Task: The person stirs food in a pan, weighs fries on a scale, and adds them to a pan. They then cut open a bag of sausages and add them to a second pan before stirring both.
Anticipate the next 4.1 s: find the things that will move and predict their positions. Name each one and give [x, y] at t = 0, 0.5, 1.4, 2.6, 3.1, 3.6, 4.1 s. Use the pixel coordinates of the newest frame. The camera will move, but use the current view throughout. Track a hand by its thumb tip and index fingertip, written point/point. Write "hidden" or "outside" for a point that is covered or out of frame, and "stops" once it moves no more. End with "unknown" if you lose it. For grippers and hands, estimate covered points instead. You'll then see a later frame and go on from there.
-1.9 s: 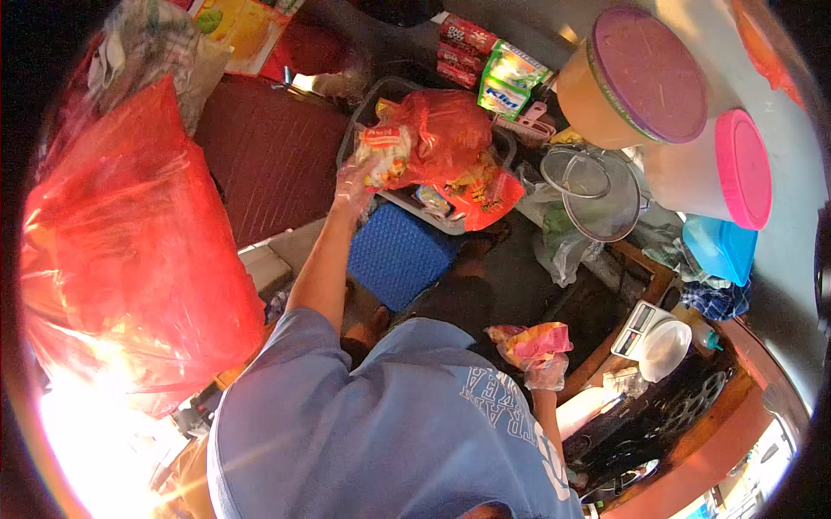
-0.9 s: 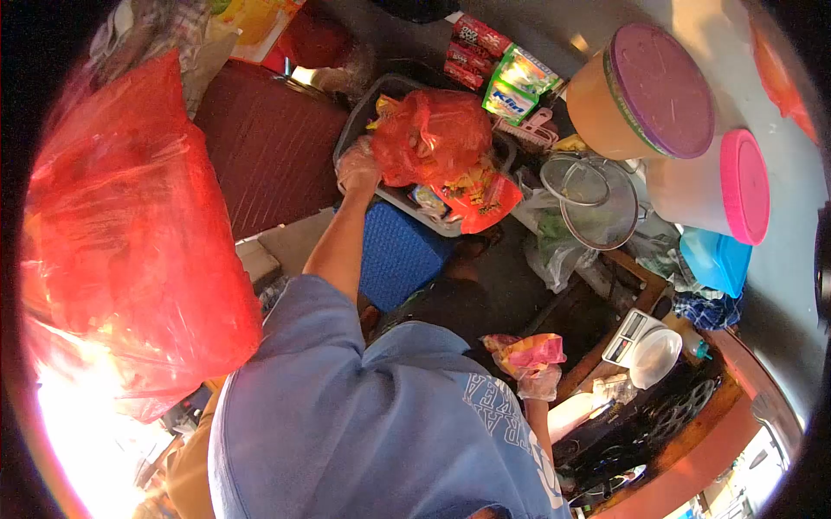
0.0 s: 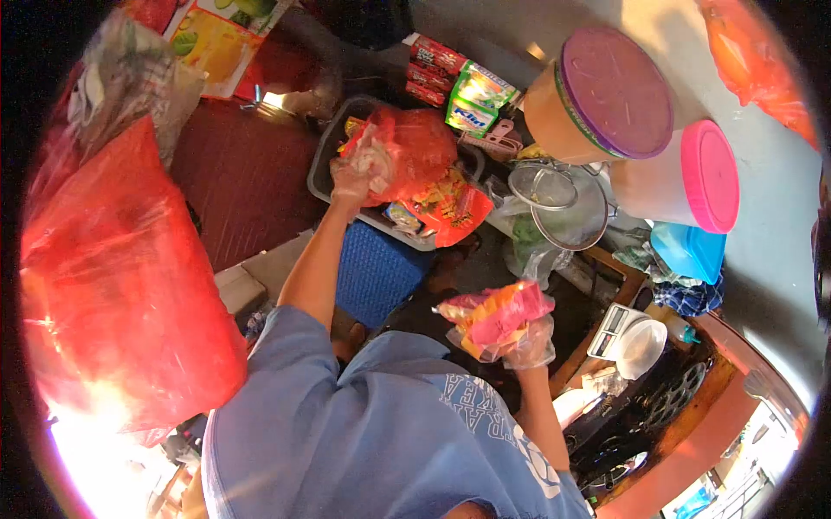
clear and red packet of white sausages: [373, 156] [306, 175] [551, 335] outside [544, 478] [540, 438] [548, 453]
pink and orange food bag: [495, 319] [388, 166] [447, 228] hidden hidden hidden hidden
left hand: [381, 163]/[370, 145] [308, 185]/[303, 163] [543, 360]/[554, 300] outside [560, 465]/[557, 455] [555, 437]/[554, 430] [570, 433]/[576, 431]
right hand: [492, 319]/[504, 303] [411, 190]/[428, 182] [558, 354]/[561, 333] outside [539, 504]/[552, 487] [459, 494]/[455, 489] [468, 489]/[465, 490]

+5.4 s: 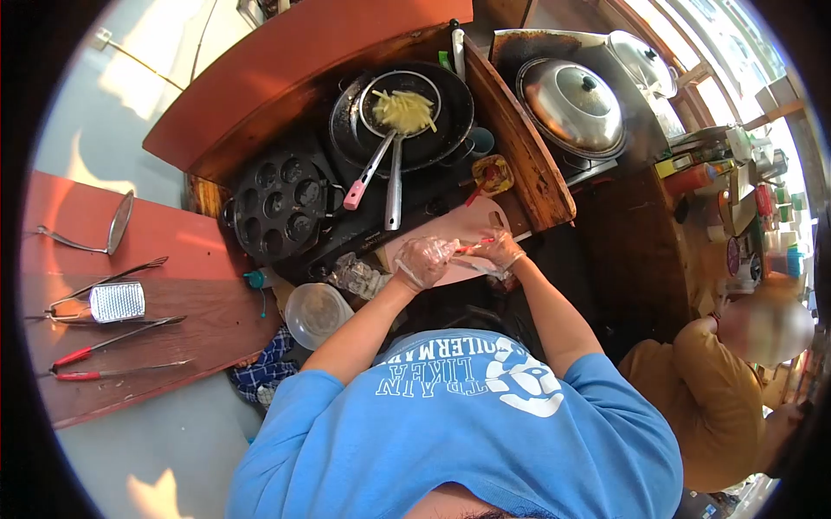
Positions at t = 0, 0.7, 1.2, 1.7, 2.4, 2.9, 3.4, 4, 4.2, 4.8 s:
clear and red packet of white sausages: [470, 252] [462, 247] [466, 239] [474, 226] [466, 217] stops
metal spatula with pink handle: [373, 165] [373, 165] [373, 165] [378, 156] [371, 103] [465, 95] [530, 88] [552, 112] [559, 119] [579, 143]
domed steel wok lid: [573, 108] [573, 108] [573, 108] [573, 108] [573, 108] [574, 106] [590, 107] [583, 103] [583, 104] [578, 97]
left hand: [450, 250]/[455, 241] [440, 248]/[442, 238] [421, 244]/[415, 242] [372, 176]/[355, 182] [347, 136]/[339, 131] [450, 139]/[439, 119] [534, 111]/[526, 111] [532, 158]/[536, 151] [549, 161]/[550, 153] [579, 153]/[570, 149]
right hand: [468, 251]/[471, 230] [468, 222]/[468, 218] [473, 215]/[479, 204] [469, 252]/[471, 243] [525, 220]/[511, 208] [580, 80]/[585, 77] [598, 76]/[603, 71] [594, 71]/[600, 71] [589, 74]/[596, 73] [592, 64]/[595, 64]

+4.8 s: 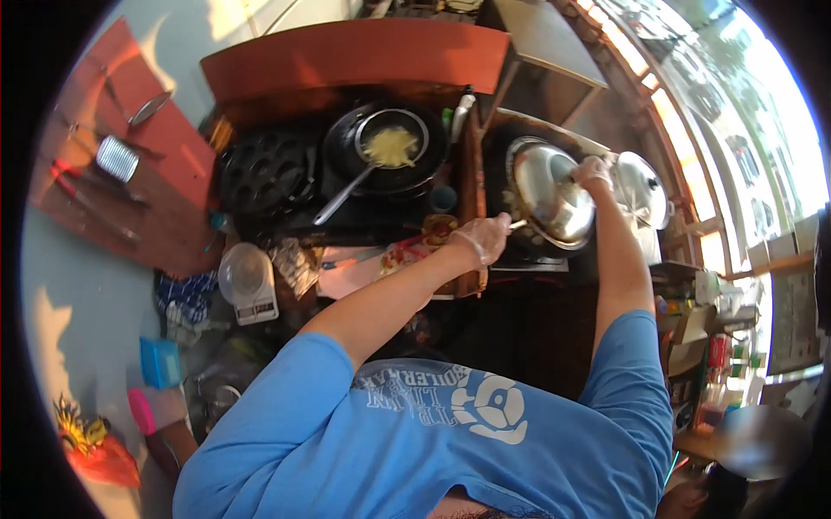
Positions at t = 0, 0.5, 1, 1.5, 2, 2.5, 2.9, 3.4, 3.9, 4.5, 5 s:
metal spatula with pink handle: [517, 226] [505, 207] [493, 188] [494, 179] hidden hidden hidden hidden hidden hidden [488, 186]
domed steel wok lid: [552, 193] [551, 194] [545, 196] [548, 196] [553, 201] [563, 195] [568, 187] [566, 190] [577, 186] [581, 186] [566, 194]
left hand: [504, 229]/[500, 224] [488, 234]/[490, 219] [484, 206]/[480, 201] [489, 202]/[487, 200] [486, 216]/[482, 210] [502, 233]/[499, 232] [512, 231]/[509, 231] [489, 197]/[489, 194] [494, 227]/[495, 218] [505, 223]/[507, 217] [471, 203]/[468, 205]
right hand: [578, 167]/[582, 169] [571, 171]/[576, 168] [569, 171]/[576, 170] [571, 171]/[578, 172] [577, 177]/[582, 175] [590, 180]/[590, 178] [591, 176]/[591, 174] [583, 173]/[589, 171] [596, 179]/[598, 174] [600, 167]/[606, 168] [589, 176]/[596, 172]

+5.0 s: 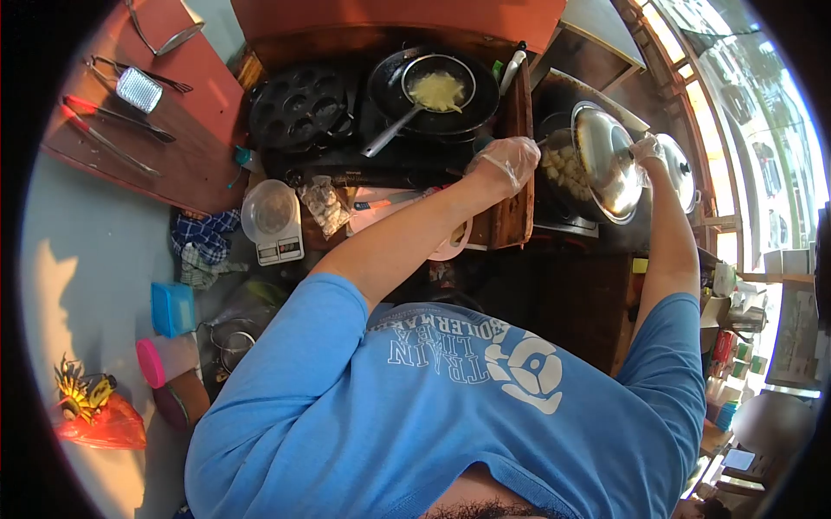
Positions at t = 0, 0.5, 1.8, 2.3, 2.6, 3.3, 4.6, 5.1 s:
clear and red packet of white sausages: [446, 205] [446, 205] [433, 219] [443, 220] [440, 211] stops
metal spatula with pink handle: [541, 140] [518, 112] [385, 102] [385, 102] [385, 102] [400, 99] [262, 82] [252, 115]
wire strainer holding fries: [436, 90] [436, 90] [436, 90] [436, 90] [436, 90] [436, 88] [308, 70] [284, 84]
domed steel wok lid: [606, 162] [599, 166] [581, 158] stops
left hand: [530, 153]/[526, 155] [497, 126]/[490, 128] [362, 212]/[372, 202] [430, 209]/[442, 199] [391, 134]/[400, 122] [380, 121]/[370, 129] [234, 129]/[232, 117] [233, 153]/[231, 145]
right hand: [632, 149]/[638, 147] [629, 142]/[634, 144] [456, 202]/[459, 209] [453, 203]/[457, 204] [454, 187]/[464, 184] [395, 141]/[397, 149] [311, 152]/[316, 153] [326, 167]/[329, 171]

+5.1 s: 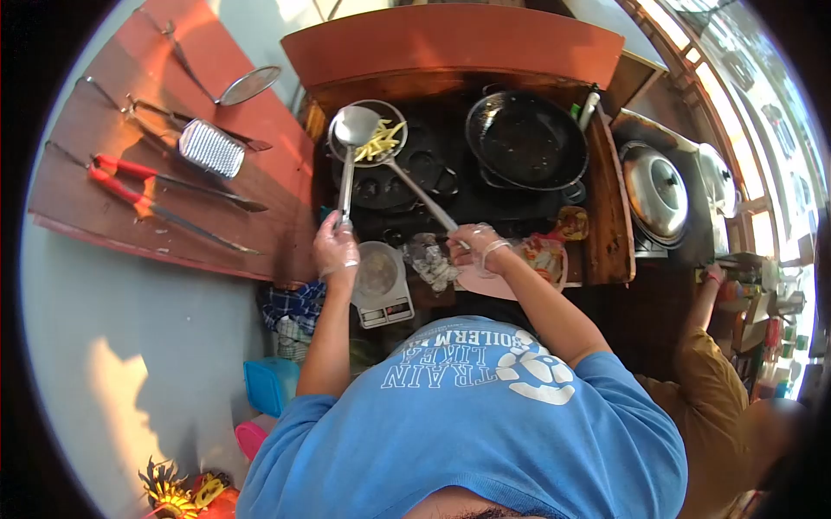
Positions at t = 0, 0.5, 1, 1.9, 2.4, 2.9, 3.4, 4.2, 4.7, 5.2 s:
metal spatula with pink handle: [348, 175] [364, 168] [571, 143] [635, 203] [646, 208] [650, 217] [659, 221] [660, 228] [649, 218] [540, 149]
domed steel wok lid: [656, 192] [656, 192] [660, 194] [686, 183] [692, 181] [693, 187] [698, 192] [698, 191] [698, 191] [681, 186]
scoop of fried sausage pieces: hidden hidden hidden hidden hidden hidden hidden [674, 221] [668, 210] [562, 128]
left hand: [343, 222]/[336, 212] [371, 221]/[358, 211] [564, 189]/[558, 177] [636, 199]/[632, 191] [652, 216]/[647, 213] [643, 222]/[640, 220] [661, 229]/[654, 226] [659, 231]/[654, 231] [652, 230]/[648, 224] [542, 173]/[532, 161]
right hand: [451, 231]/[453, 235] [572, 235]/[566, 230] [674, 174]/[679, 174] [710, 172]/[713, 170] [720, 183]/[719, 175] [721, 189]/[721, 188] [722, 182]/[723, 192] [726, 197]/[725, 189] [725, 200]/[723, 191] [708, 175]/[708, 175]

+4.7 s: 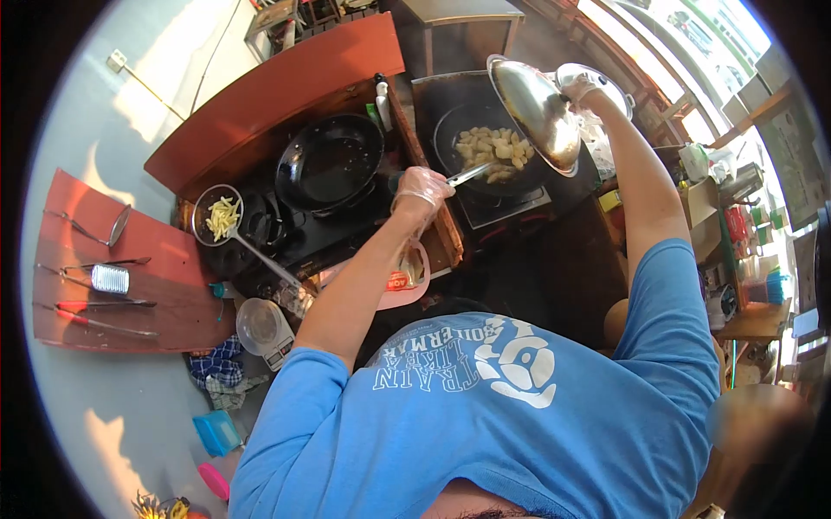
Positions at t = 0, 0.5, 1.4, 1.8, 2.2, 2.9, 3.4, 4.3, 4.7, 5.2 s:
metal spatula with pink handle: [467, 174] [305, 176] [428, 121] [451, 160] [474, 160] [487, 170] [488, 183] [496, 180] [475, 170] [340, 157]
domed steel wok lid: [534, 114] [510, 120] [513, 128] [524, 124] [530, 118] [533, 124] [536, 128] [535, 123] [540, 119] [516, 112]
scoop of fried sausage pieces: [508, 153] [341, 138] [337, 167] stops
scoop of fried sausage pieces: hidden hidden hidden hidden hidden hidden hidden [526, 162] [509, 148] [372, 118]
left hand: [451, 188]/[446, 184] [288, 202]/[281, 196] [409, 141]/[409, 143] [429, 159]/[425, 158] [452, 178]/[449, 176] [460, 176]/[460, 176] [471, 190]/[467, 191] [479, 193]/[477, 192] [448, 189]/[445, 191] [319, 187]/[314, 182]
right hand: [575, 105]/[570, 97] [539, 90]/[542, 90] [544, 101]/[551, 102] [562, 111]/[553, 103] [568, 110]/[564, 103] [574, 115]/[572, 106] [578, 125]/[578, 115] [575, 118]/[569, 109] [577, 114]/[574, 103] [554, 104]/[549, 95]

